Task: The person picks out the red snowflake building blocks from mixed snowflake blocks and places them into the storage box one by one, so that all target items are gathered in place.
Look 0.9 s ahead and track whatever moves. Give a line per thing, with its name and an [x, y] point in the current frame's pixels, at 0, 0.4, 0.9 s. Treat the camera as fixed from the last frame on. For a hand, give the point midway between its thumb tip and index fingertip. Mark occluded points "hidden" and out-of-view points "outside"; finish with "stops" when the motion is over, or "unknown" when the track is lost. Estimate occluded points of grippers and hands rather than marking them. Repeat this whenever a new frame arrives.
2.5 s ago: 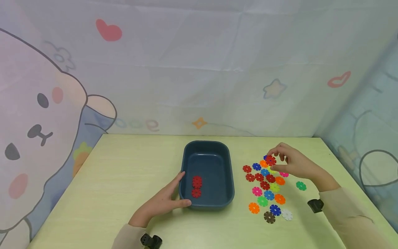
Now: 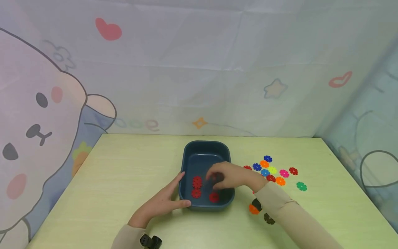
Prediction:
right hand: [209, 181] [232, 166] unknown

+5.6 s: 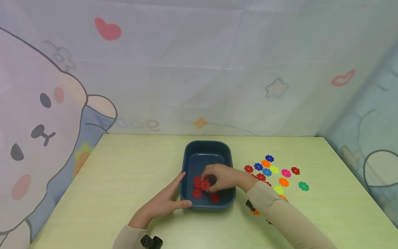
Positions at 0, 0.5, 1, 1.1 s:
red snowflake block: [205, 185] [203, 194] stops
right hand: [203, 183] [201, 191] stops

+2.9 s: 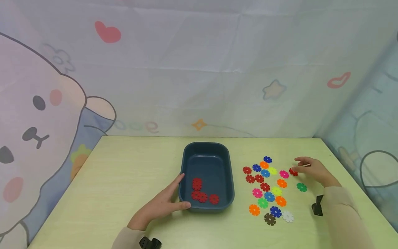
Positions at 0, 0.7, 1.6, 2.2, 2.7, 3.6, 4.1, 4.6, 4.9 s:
red snowflake block: [294, 172] [294, 171] [294, 171] [294, 170] [283, 159] [233, 152] [211, 158] [201, 164] [201, 168]
right hand: [285, 162] [285, 168] [284, 169] [284, 168] [273, 158] [227, 152] [207, 158] [197, 163] [197, 167]

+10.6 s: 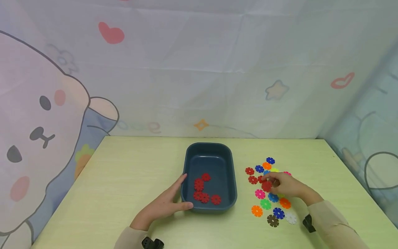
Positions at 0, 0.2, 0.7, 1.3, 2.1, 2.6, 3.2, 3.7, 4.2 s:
red snowflake block: [267, 186] [266, 186] [265, 186] [265, 185] [245, 167] [219, 170] [209, 176] [210, 181] [210, 184]
right hand: [259, 183] [259, 183] [256, 185] [256, 185] [238, 167] [214, 169] [205, 174] [206, 179] [207, 182]

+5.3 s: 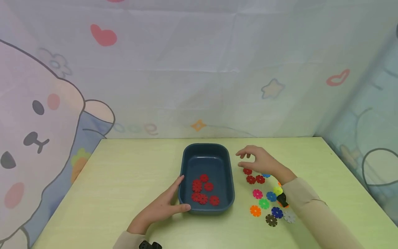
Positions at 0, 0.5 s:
right hand: [233, 158] [246, 171]

